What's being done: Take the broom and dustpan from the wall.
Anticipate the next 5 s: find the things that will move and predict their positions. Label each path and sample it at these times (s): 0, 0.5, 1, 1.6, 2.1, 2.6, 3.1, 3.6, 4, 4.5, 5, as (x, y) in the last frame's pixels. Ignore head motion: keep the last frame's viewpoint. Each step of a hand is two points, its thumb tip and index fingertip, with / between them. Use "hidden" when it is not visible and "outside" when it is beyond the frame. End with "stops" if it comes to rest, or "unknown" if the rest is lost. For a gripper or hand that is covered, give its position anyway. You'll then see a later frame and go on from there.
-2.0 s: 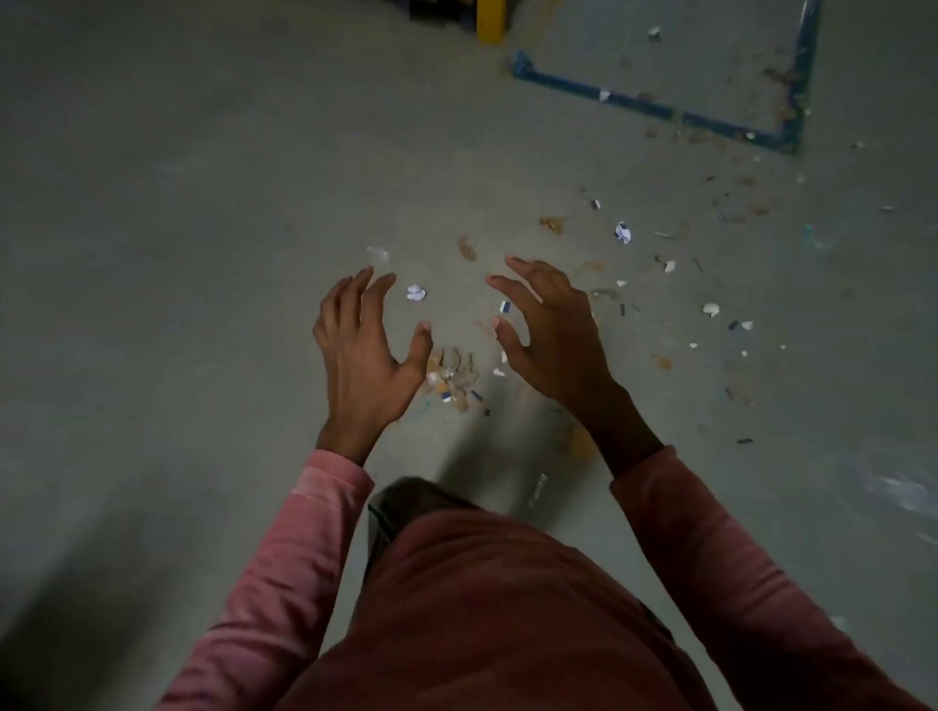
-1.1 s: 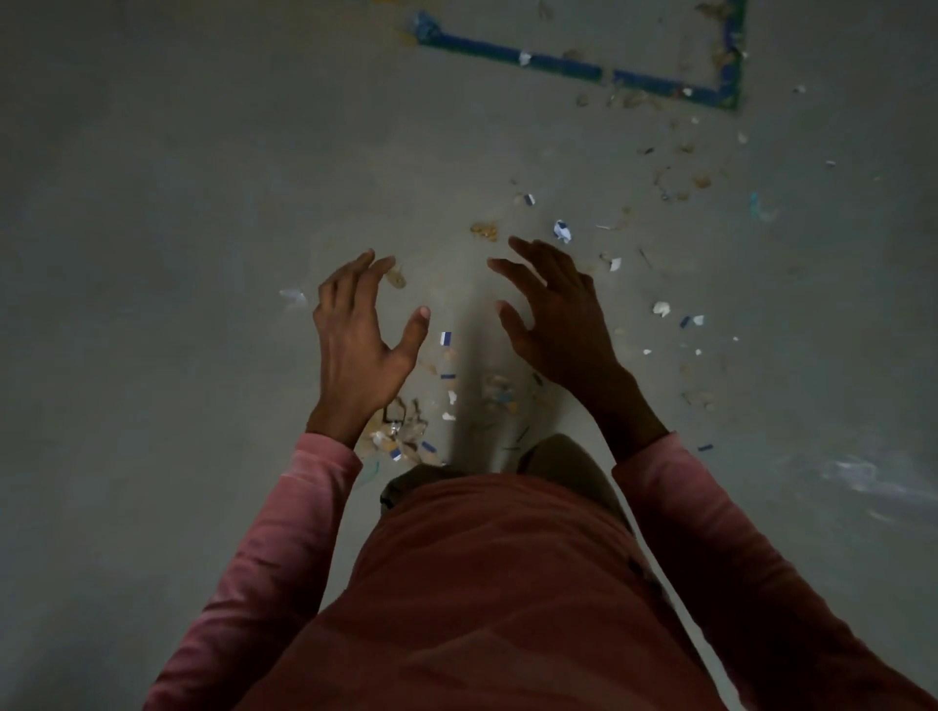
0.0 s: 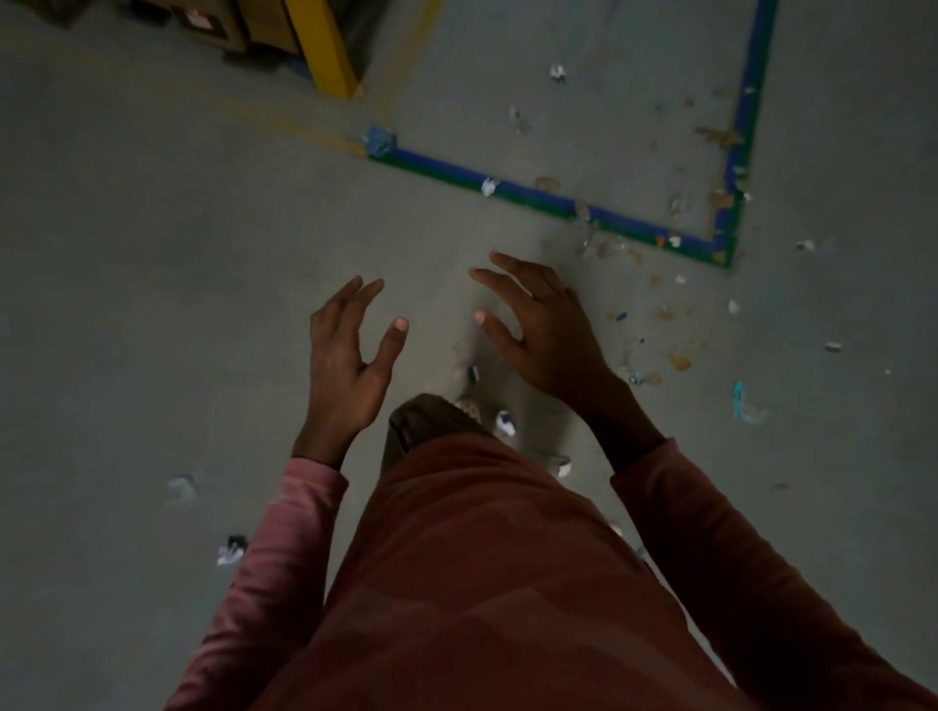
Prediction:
left hand: (397, 321)/(382, 284) (539, 100)/(536, 77) outside outside outside outside outside outside outside outside outside
right hand: (485, 313)/(482, 269) (589, 100)/(588, 64) outside outside outside outside outside outside outside outside outside

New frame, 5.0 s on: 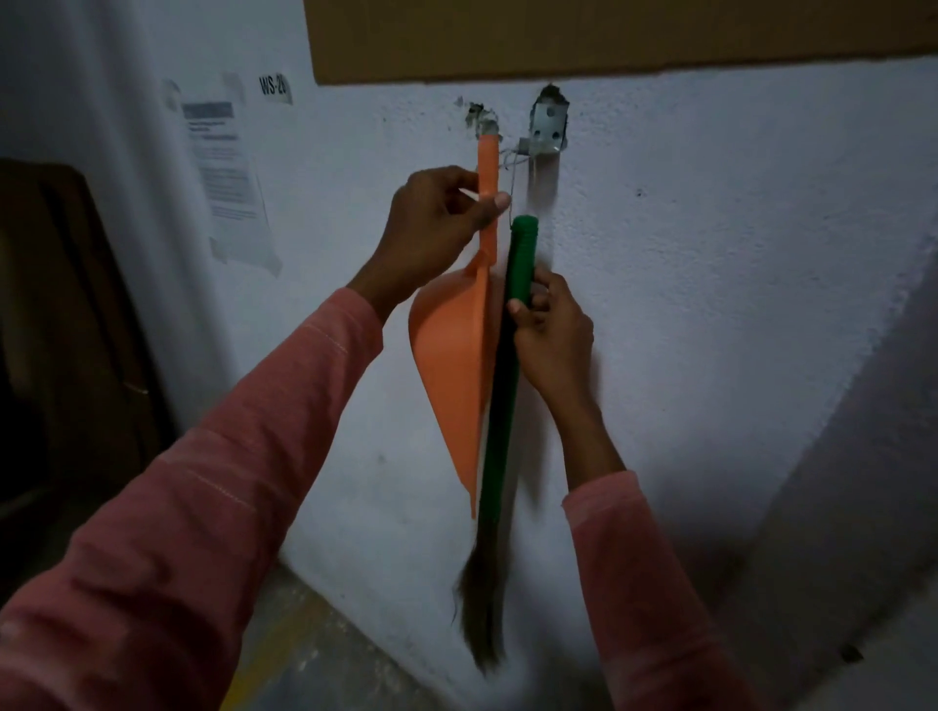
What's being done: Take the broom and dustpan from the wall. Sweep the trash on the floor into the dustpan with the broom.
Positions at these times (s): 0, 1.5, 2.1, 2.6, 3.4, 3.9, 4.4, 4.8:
orange plastic dustpan: (456, 337) outside hidden hidden hidden hidden hidden hidden
grass broom with green handle: (501, 432) outside outside outside hidden hidden hidden hidden
left hand: (505, 197)/(492, 196) outside unknown
right hand: (516, 304)/(528, 274) outside unknown

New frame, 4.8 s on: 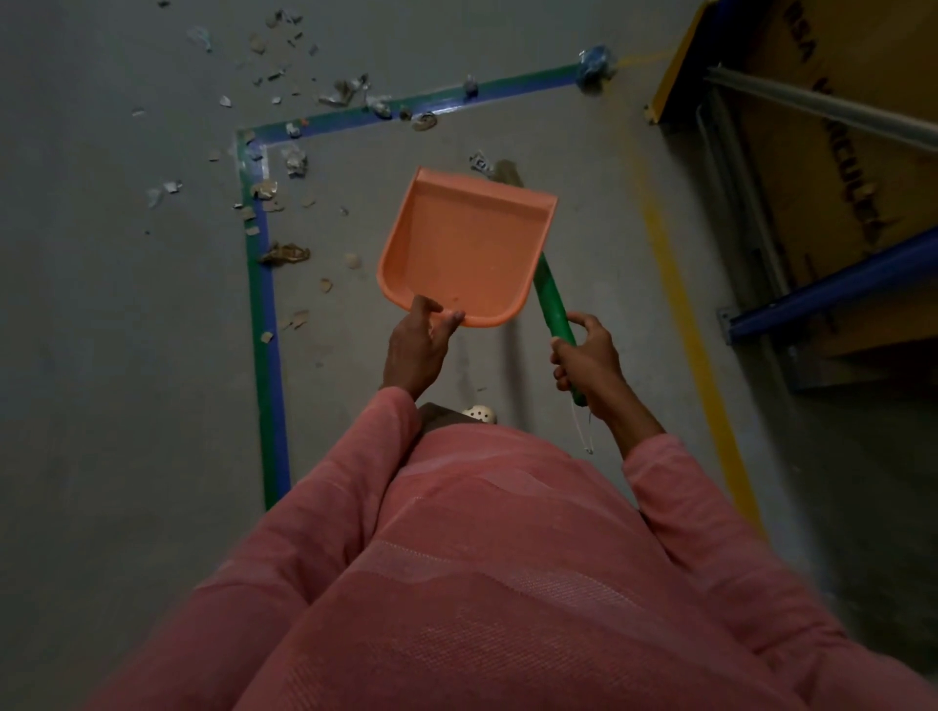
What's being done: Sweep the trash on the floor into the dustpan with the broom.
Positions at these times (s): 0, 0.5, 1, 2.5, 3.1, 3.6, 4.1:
orange plastic dustpan: (467, 248) (442, 241) (436, 236) (433, 223) (457, 216) (448, 215) (432, 225)
grass broom with green handle: (547, 286) (573, 255) (521, 252) (518, 169) (550, 170) (535, 174) (526, 180)
left hand: (455, 312)/(436, 310) (447, 316)/(425, 296) (439, 316)/(414, 306) (434, 303)/(414, 287) (459, 297)/(428, 256) (446, 295)/(424, 270) (435, 290)/(399, 275)
right hand: (558, 344)/(564, 317) (568, 328)/(576, 320) (495, 254)/(509, 281) (496, 271)/(520, 253) (512, 267)/(536, 255) (507, 270)/(529, 252) (502, 265)/(527, 255)

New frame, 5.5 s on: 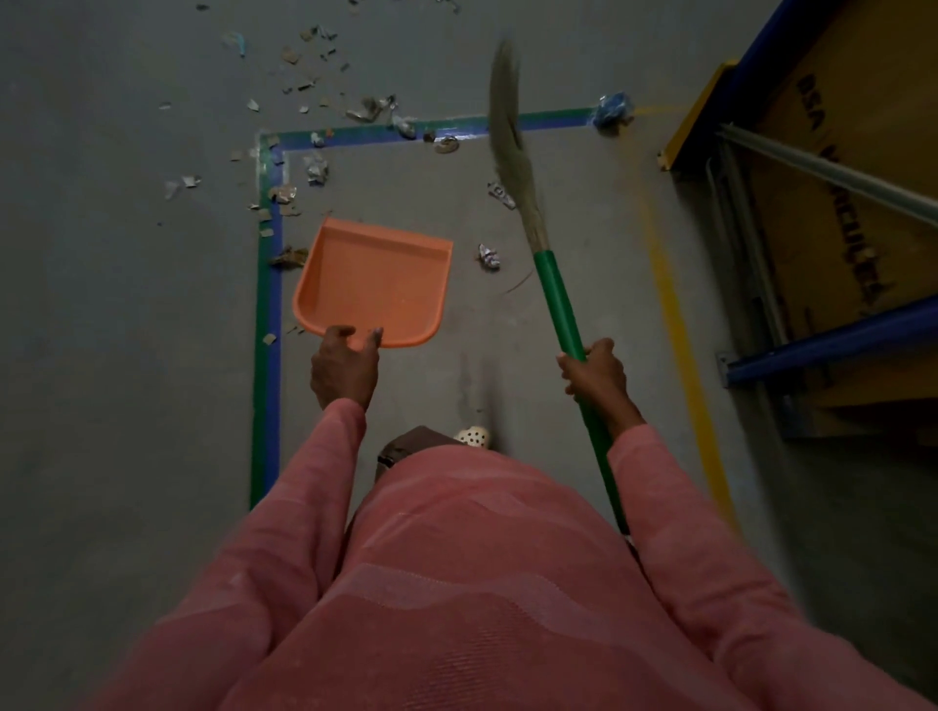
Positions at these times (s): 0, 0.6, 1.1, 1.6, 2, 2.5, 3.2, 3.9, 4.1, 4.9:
orange plastic dustpan: (374, 284) (339, 345) (270, 377) (200, 470) (216, 472) (280, 426) (201, 384) (208, 330) (170, 314) (226, 397)
grass broom with green handle: (553, 286) (514, 314) (407, 281) (292, 296) (284, 327) (298, 321) (265, 322) (275, 275) (258, 262) (304, 330)
left hand: (379, 327)/(353, 332) (356, 383)/(334, 394) (297, 407)/(285, 425) (244, 482)/(242, 504) (267, 474)/(270, 497) (331, 423)/(331, 446) (255, 407)/(246, 425) (245, 354)/(239, 369) (208, 336)/(203, 352) (246, 408)/(242, 420)
right hand: (558, 353)/(580, 357) (540, 377)/(553, 361) (453, 323)/(461, 299) (367, 312)/(362, 286) (349, 310)/(339, 299) (356, 297)/(346, 292) (320, 307)/(315, 300) (328, 279)/(325, 267) (311, 269)/(307, 258) (344, 333)/(342, 323)

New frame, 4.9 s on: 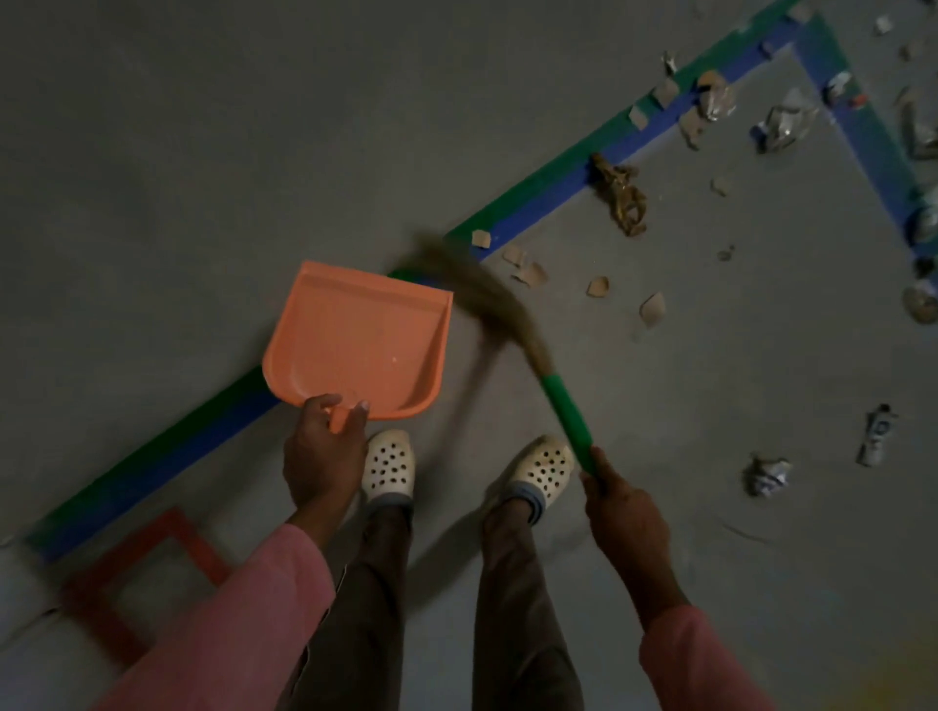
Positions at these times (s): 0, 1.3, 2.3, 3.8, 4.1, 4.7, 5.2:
orange plastic dustpan: (361, 342) (369, 386) (341, 405) (832, 244) outside outside outside
grass broom with green handle: (545, 371) (476, 420) (497, 441) outside (724, 244) outside outside
left hand: (362, 402)/(340, 399) (363, 441)/(342, 439) (353, 495)/(318, 488) (755, 432)/(659, 381) (552, 132)/(472, 110) outside outside
right hand: (587, 471)/(597, 439) (475, 476)/(503, 443) (542, 576)/(541, 556) outside/(921, 528) (797, 405)/(762, 397) (731, 93)/(710, 122) outside/(846, 3)

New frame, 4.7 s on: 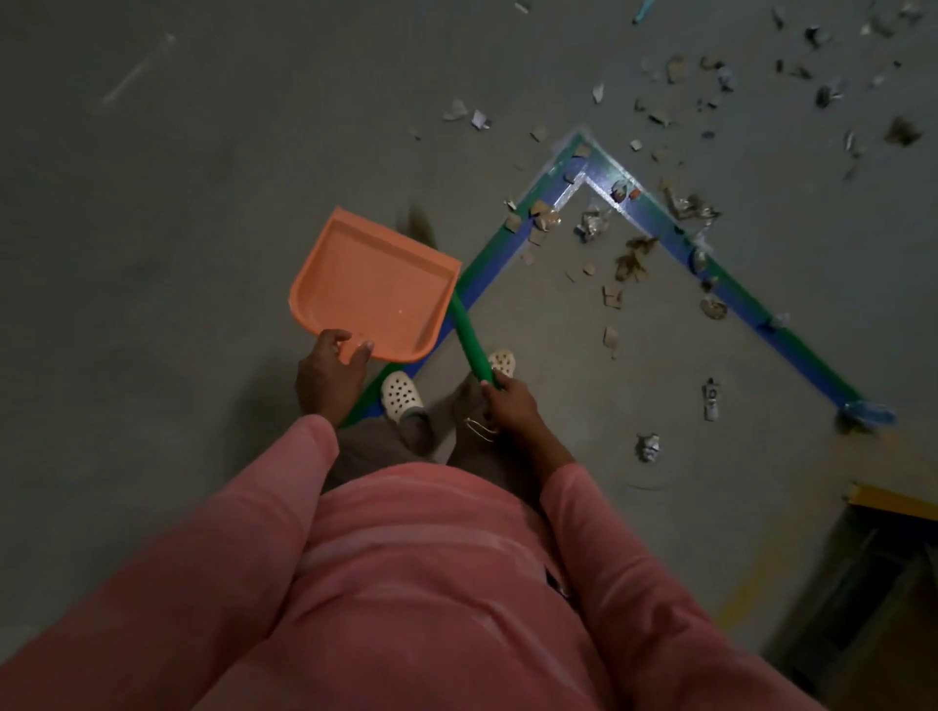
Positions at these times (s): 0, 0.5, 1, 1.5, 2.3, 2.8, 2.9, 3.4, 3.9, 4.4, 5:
orange plastic dustpan: (375, 287) (393, 234) (435, 168) (337, 16) outside outside outside outside outside outside outside
grass broom with green handle: (459, 312) (558, 235) (534, 213) (437, 40) outside (492, 22) (536, 45) outside outside outside outside
left hand: (371, 345)/(353, 341) (381, 284)/(364, 280) (424, 212)/(406, 212) (333, 67)/(313, 69) outside outside outside outside outside outside outside
right hand: (482, 384)/(486, 375) (527, 297)/(533, 296) (537, 267)/(535, 270) (444, 142)/(464, 135) outside (468, 63)/(468, 48) (499, 73)/(502, 71) outside/(517, 14) outside/(558, 19) outside outside

